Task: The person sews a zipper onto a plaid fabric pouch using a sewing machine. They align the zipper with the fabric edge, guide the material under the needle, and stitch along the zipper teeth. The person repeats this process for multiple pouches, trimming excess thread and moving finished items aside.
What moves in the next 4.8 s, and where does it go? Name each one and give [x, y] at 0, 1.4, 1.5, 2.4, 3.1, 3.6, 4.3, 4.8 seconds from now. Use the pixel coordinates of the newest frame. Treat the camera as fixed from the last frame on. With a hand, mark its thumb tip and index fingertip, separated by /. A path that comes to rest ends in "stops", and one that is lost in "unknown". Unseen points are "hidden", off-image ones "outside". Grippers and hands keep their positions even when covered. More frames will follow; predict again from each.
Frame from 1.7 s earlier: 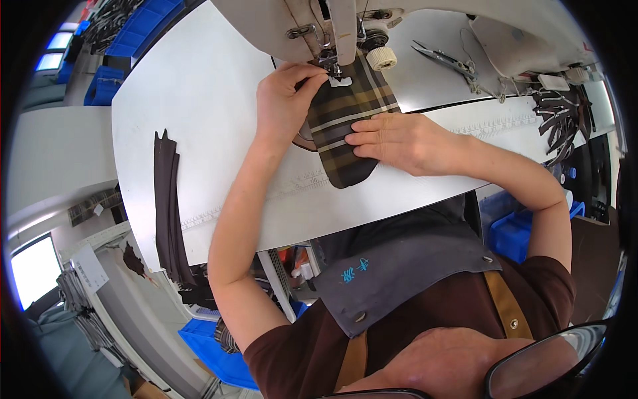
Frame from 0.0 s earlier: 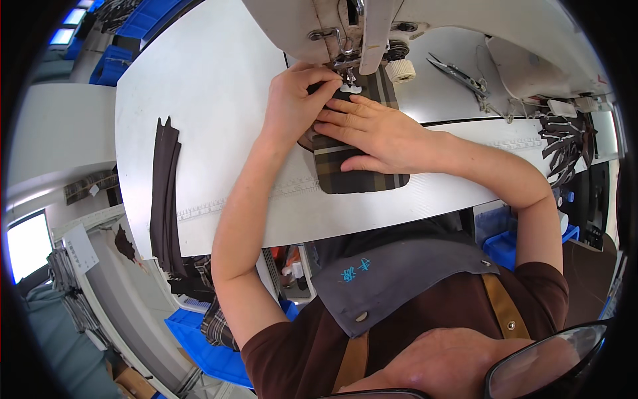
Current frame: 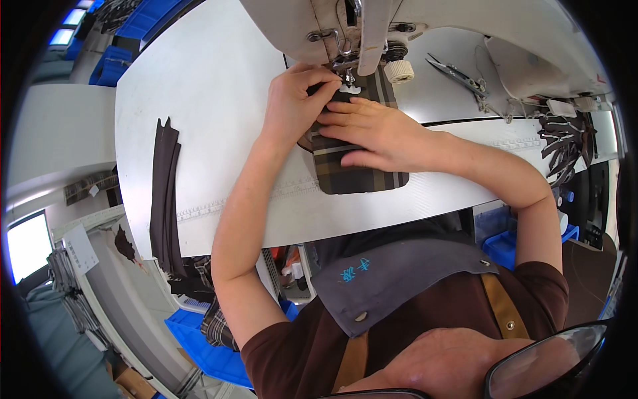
plaid pouch panel with zipper: [357, 140] [356, 130] [356, 131] [355, 128] [288, 71] [311, 174] [354, 162] [362, 168]
left hand: [333, 85]/[333, 79] [320, 90]/[338, 82] [322, 91]/[338, 84] [321, 88]/[336, 82] [218, 6]/[205, 7] [328, 308]/[350, 268] [380, 223]/[399, 185] [336, 129]/[346, 115]
right hand: [345, 162]/[325, 128] [377, 93]/[353, 80] [376, 91]/[352, 79] [376, 91]/[353, 80] [393, 78]/[381, 60] [366, 100]/[371, 60] [363, 150]/[350, 141] [377, 149]/[372, 139]

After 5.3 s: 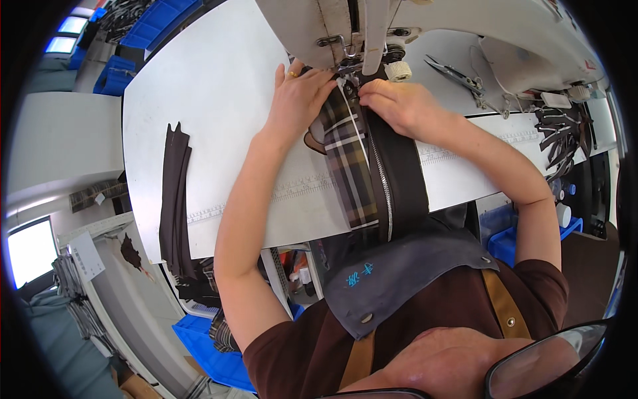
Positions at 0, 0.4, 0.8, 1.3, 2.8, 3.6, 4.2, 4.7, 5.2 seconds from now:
plaid pouch panel with zipper: [373, 165] [375, 162] [372, 162] [374, 161] [376, 162] [376, 164] [374, 164] [369, 145] [373, 146]
left hand: [332, 86]/[331, 76] [350, 114]/[350, 94] [346, 121]/[339, 95] [352, 120]/[344, 95] [353, 119]/[345, 97] [345, 117]/[347, 97] [342, 107]/[348, 94] [181, 174]/[173, 171] [180, 156]/[177, 163]
right hand: [377, 111]/[365, 101] [379, 108]/[367, 99] [372, 113]/[360, 102] [377, 113]/[368, 102] [375, 112]/[373, 103] [368, 129]/[354, 105] [365, 129]/[354, 105] [375, 122]/[360, 103] [378, 118]/[363, 99]

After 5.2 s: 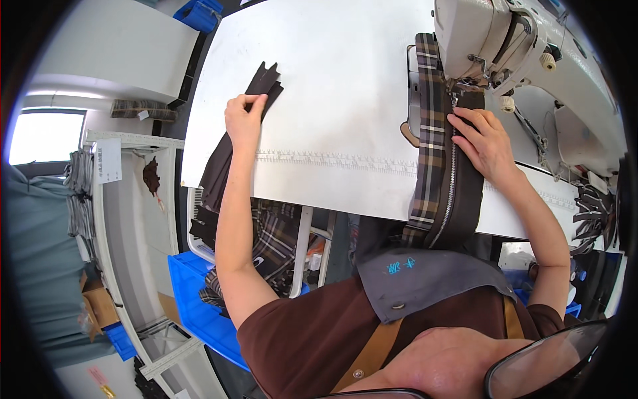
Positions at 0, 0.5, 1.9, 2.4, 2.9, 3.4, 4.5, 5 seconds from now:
plaid pouch panel with zipper: [447, 160] [444, 168] [453, 179] [451, 177] [453, 176] [453, 174] stops
dark brown fabric strip: [231, 138] [344, 167] [418, 175] [415, 170] [421, 174] stops
left hand: [262, 96]/[255, 102] [346, 191]/[346, 182] [426, 120]/[445, 107] [422, 121]/[441, 104] [423, 134]/[449, 115] [420, 135]/[447, 116] [434, 134]/[446, 110] [432, 134]/[446, 111]
right hand: [459, 138]/[454, 117] [454, 138]/[451, 118] [450, 145]/[456, 126] [447, 145]/[452, 125] [449, 144]/[458, 92] [448, 145]/[461, 98] unknown

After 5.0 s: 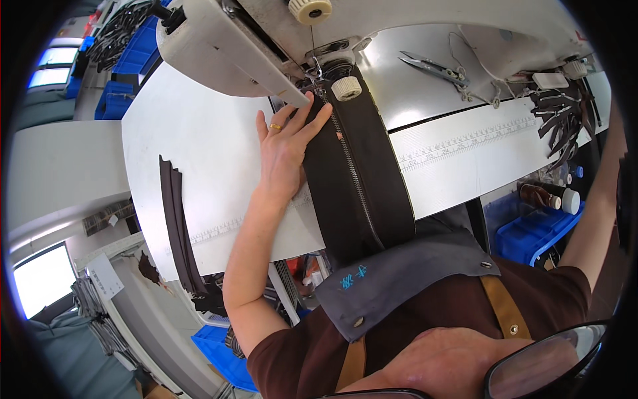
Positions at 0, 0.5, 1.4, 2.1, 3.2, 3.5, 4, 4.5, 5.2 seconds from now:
dark brown fabric strip: [333, 183] [332, 184] [337, 182] [337, 185] [339, 183] [339, 181] [336, 177] [325, 162] [328, 176]
left hand: [329, 139]/[329, 107] [331, 136]/[329, 106] [330, 136]/[331, 104] [322, 138]/[331, 105] [314, 144]/[333, 112] [315, 143]/[332, 113] [305, 132]/[328, 101] [339, 205]/[355, 182] [330, 226]/[358, 207]

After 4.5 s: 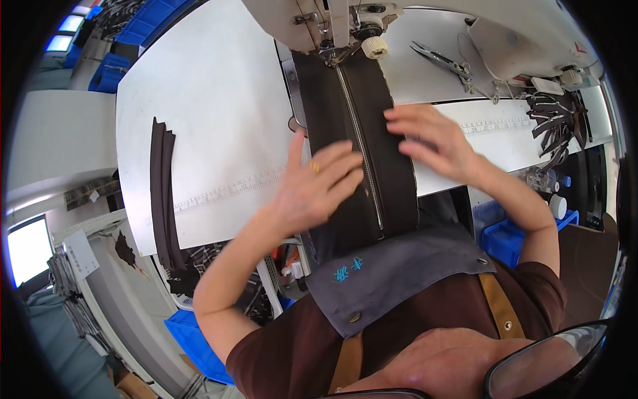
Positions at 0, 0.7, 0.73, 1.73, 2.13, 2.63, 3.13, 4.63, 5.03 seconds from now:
plaid pouch panel with zipper: [377, 145] [370, 144] [370, 144] [371, 141] [372, 138] [370, 138] [369, 136] [363, 155] [362, 141]
dark brown fabric strip: [329, 135] [330, 149] [330, 148] [338, 160] [342, 154] [341, 154] [341, 152] [328, 113] [314, 77]
left hand: [338, 179]/[357, 157] [326, 201]/[356, 184] [326, 202]/[356, 184] [320, 166]/[345, 148] [335, 89]/[349, 76] [338, 116]/[332, 89] [335, 92]/[338, 67] [340, 113]/[336, 84] [338, 111]/[336, 88]
right hand: [404, 145]/[391, 125] [392, 188]/[374, 172] [391, 188]/[372, 173] [389, 207]/[369, 189] [390, 210]/[374, 190] [392, 211]/[370, 192] [391, 208]/[369, 187] [384, 153]/[362, 141] [374, 119]/[350, 110]

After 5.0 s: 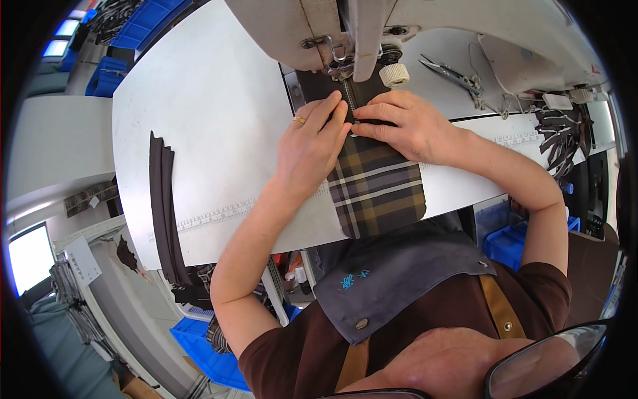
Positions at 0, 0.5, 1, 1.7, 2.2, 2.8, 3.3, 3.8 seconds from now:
plaid pouch panel with zipper: [371, 160] [366, 144] [363, 144] [347, 148] [344, 122] [341, 125] [360, 142] [358, 138]
left hand: [345, 127]/[344, 102] [336, 112]/[339, 93] [333, 98]/[332, 83] [333, 86]/[331, 79] [329, 86]/[331, 80] [329, 90]/[330, 84] [322, 104]/[335, 91] [316, 93]/[333, 84]
right hand: [382, 135]/[359, 126] [382, 93]/[370, 82] [348, 95]/[345, 84] [373, 162]/[362, 129] [360, 137]/[356, 128] [363, 149]/[354, 138] [376, 103]/[351, 90] [373, 97]/[349, 86]

